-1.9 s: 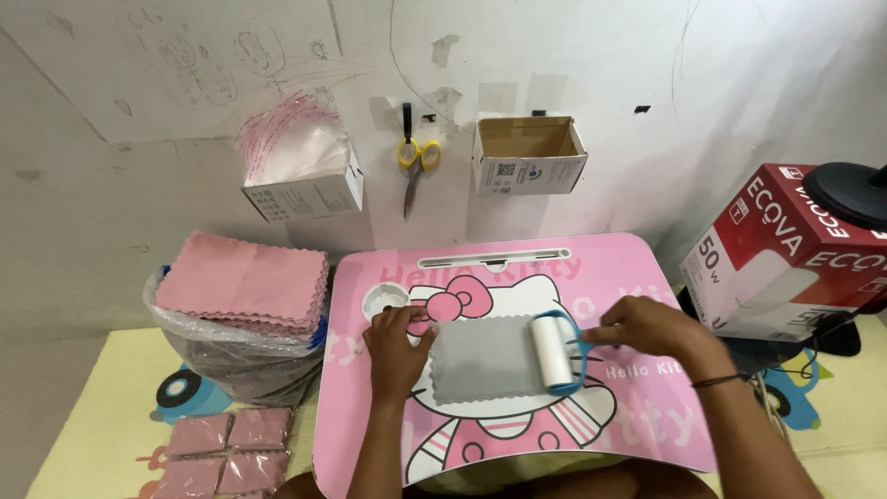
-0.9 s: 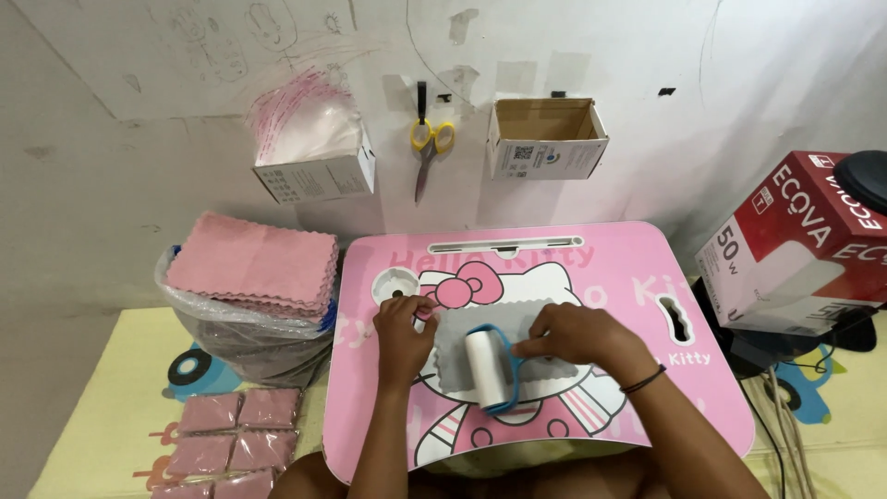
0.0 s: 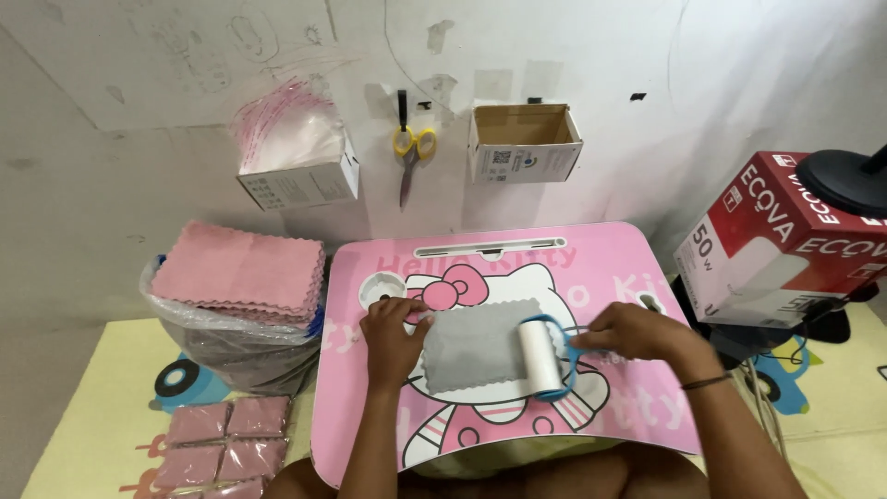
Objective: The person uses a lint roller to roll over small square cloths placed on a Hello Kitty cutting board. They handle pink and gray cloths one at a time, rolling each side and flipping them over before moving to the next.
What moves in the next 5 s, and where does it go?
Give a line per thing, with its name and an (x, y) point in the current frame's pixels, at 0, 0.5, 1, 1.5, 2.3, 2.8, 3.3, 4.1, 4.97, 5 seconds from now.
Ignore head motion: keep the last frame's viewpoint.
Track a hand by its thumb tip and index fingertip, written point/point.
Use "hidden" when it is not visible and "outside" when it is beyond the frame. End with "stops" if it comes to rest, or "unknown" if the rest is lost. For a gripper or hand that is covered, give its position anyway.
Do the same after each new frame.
blue-handled lint roller: (557, 352) (569, 344) (527, 301) (554, 357) (566, 377) (495, 328) (486, 317) (476, 363) (438, 321) (443, 330)
left hand: (428, 319)/(427, 313) (428, 318)/(428, 316) (429, 319)/(428, 316) (428, 318)/(429, 315) (459, 339)/(457, 321) (433, 318)/(439, 309) (414, 316)/(422, 304) (416, 315)/(419, 305) (375, 302)/(388, 295) (375, 302)/(389, 295)
right hand: (580, 343)/(602, 357) (597, 375)/(586, 343) (536, 340)/(538, 307) (576, 394)/(568, 364) (587, 415)/(578, 377) (509, 355)/(507, 327) (501, 335)/(499, 318) (499, 389)/(491, 362) (457, 347)/(447, 322) (462, 353)/(451, 328)

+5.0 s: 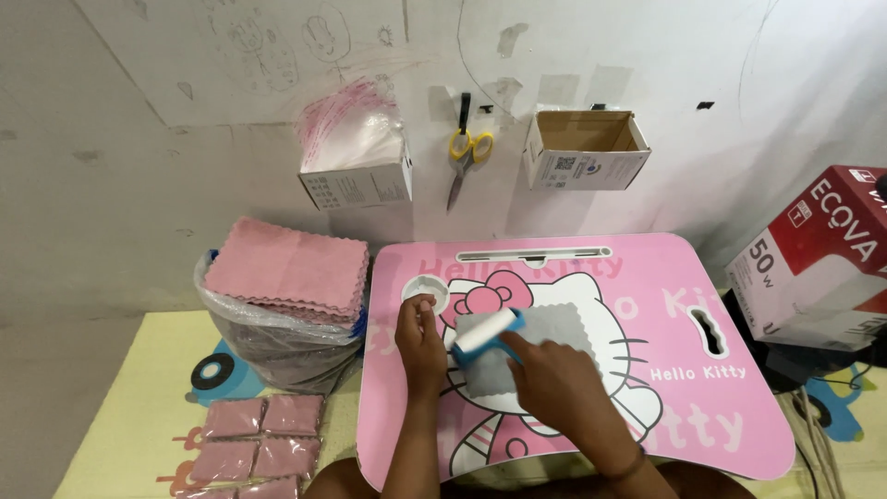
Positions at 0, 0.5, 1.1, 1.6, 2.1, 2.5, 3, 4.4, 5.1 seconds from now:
blue-handled lint roller: (492, 338) (613, 349) (502, 354) (583, 344) (614, 314) (510, 319) (541, 315) (557, 348) (644, 296)
left hand: (422, 306)/(434, 300) (429, 306)/(442, 305) (429, 303)/(445, 301) (457, 323)/(462, 318) (469, 326)/(473, 314) (437, 315)/(445, 298) (452, 323)/(465, 322) (445, 327)/(461, 323) (471, 320)/(467, 321)
right hand: (513, 363)/(500, 336) (655, 358)/(633, 336) (534, 357)/(509, 336) (622, 349)/(597, 324) (660, 314)/(629, 298) (540, 315)/(514, 304) (578, 314)/(548, 297) (600, 358)/(569, 337) (654, 333)/(662, 294)

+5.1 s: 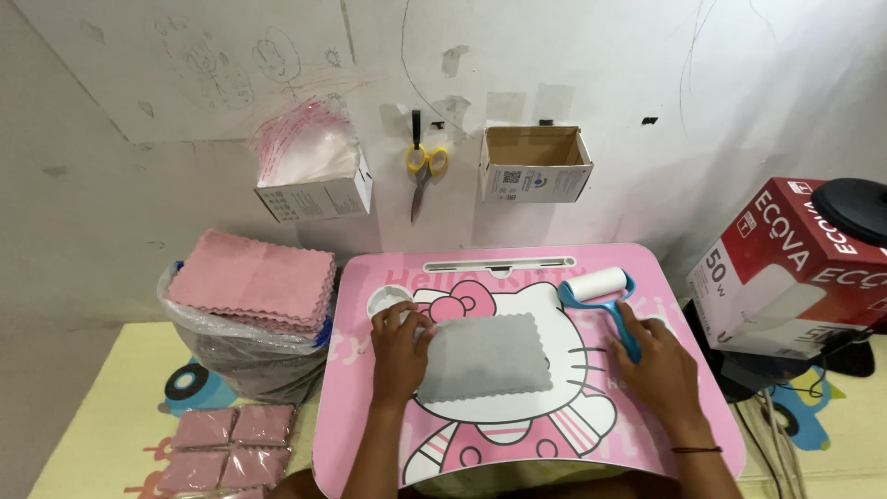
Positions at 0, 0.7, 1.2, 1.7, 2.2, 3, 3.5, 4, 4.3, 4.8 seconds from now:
two-sided gray and pink cloth: (484, 358) (513, 386) (505, 335) (492, 307) (491, 306) (491, 314) (491, 319) (493, 318) (491, 322) (494, 325)
left hand: (434, 328)/(432, 329) (510, 336)/(522, 329) (453, 290)/(465, 284) (466, 289)/(436, 247) (471, 285)/(440, 242) (459, 291)/(465, 272) (457, 300)/(468, 287) (448, 307)/(468, 294) (454, 293)/(470, 293) (469, 297)/(471, 300)
right hand: (612, 340)/(621, 302) (513, 372)/(544, 388) (514, 313)/(508, 295) (502, 284)/(492, 275) (507, 293)/(509, 300) (532, 302)/(501, 300) (522, 302)/(503, 294) (513, 283)/(499, 284) stops

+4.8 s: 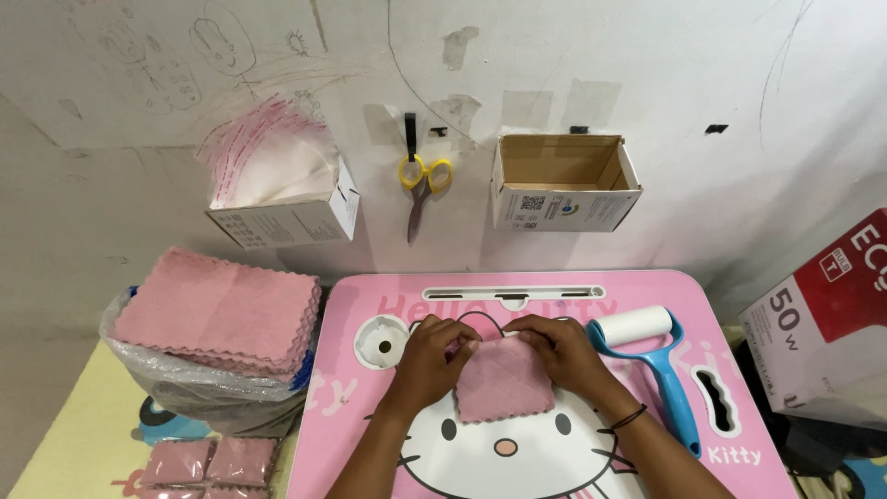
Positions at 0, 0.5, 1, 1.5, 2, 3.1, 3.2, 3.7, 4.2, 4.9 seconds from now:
blue-handled lint roller: (653, 356) (653, 356) (653, 356) (582, 359) (538, 387) (495, 383) (490, 384) (487, 383) (579, 380) (537, 380)
two-sided gray and pink cloth: (503, 380) (503, 382) (507, 395) (508, 407) stops
left hand: (474, 344)/(477, 346) (476, 353)/(479, 345) (481, 363)/(481, 366) (459, 356)/(481, 338) (458, 365)/(481, 327) (442, 331)/(464, 314) (443, 330)/(463, 313) (436, 324)/(460, 312) (470, 366)/(488, 344) (486, 382)/(483, 369)
right hand: (524, 332)/(506, 329) (532, 329)/(513, 318) (639, 365)/(692, 340) (654, 383)/(600, 358) (611, 398)/(550, 386) (548, 377)/(509, 382) (548, 379)/(505, 388) (563, 385)/(503, 383) (631, 386)/(599, 380) (549, 424)/(540, 381)

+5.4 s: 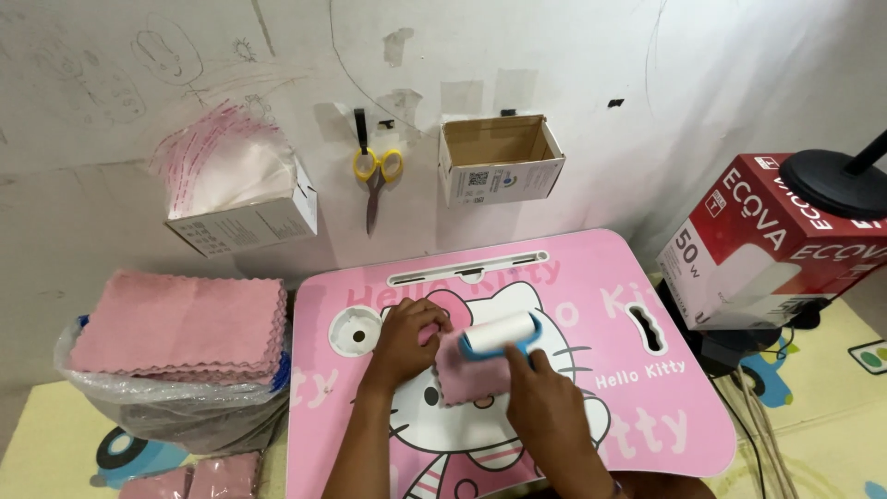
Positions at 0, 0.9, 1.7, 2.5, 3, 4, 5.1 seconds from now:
blue-handled lint roller: (506, 344) (519, 371) (512, 365) (474, 376) (446, 346) (463, 338) (460, 337)
left hand: (433, 336)/(448, 336) (431, 337)/(446, 330) (429, 337)/(445, 325) (418, 332)/(443, 324) (406, 302)/(423, 299) (404, 300)/(410, 281) (414, 311)/(434, 296)
right hand: (530, 387)/(509, 349) (556, 422)/(528, 375) (542, 420)/(518, 368) (514, 411)/(481, 380) (478, 376)/(454, 351) (489, 324)/(477, 323) (489, 335)/(474, 336)

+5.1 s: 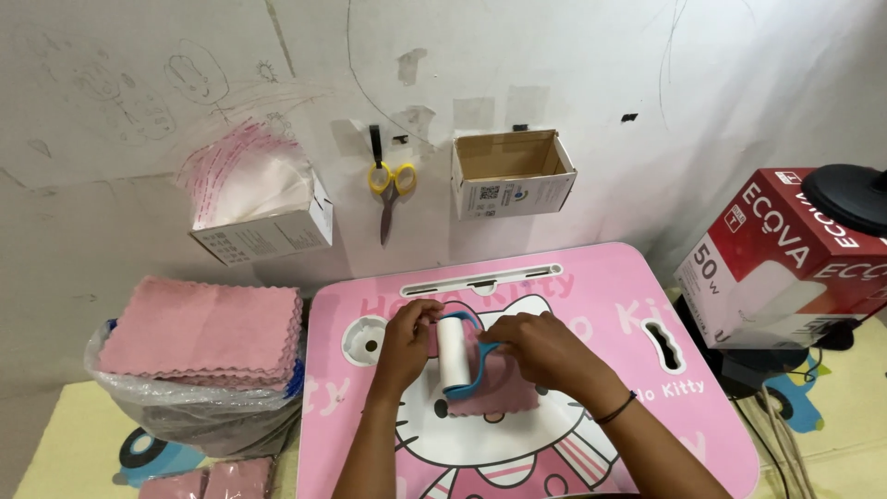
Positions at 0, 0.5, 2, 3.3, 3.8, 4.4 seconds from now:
blue-handled lint roller: (468, 351) (554, 349) (456, 364) (480, 386) (539, 387) (488, 364)
left hand: (424, 323)/(444, 308) (460, 349)/(460, 332) (413, 306)/(434, 306) (430, 325)/(447, 323) (424, 329)/(449, 328) (425, 320)/(445, 316)
right hand: (498, 349)/(483, 349) (587, 347)/(571, 350) (492, 357)/(469, 351) (520, 385)/(498, 389) (573, 390)/(552, 378) (521, 363)/(502, 361)

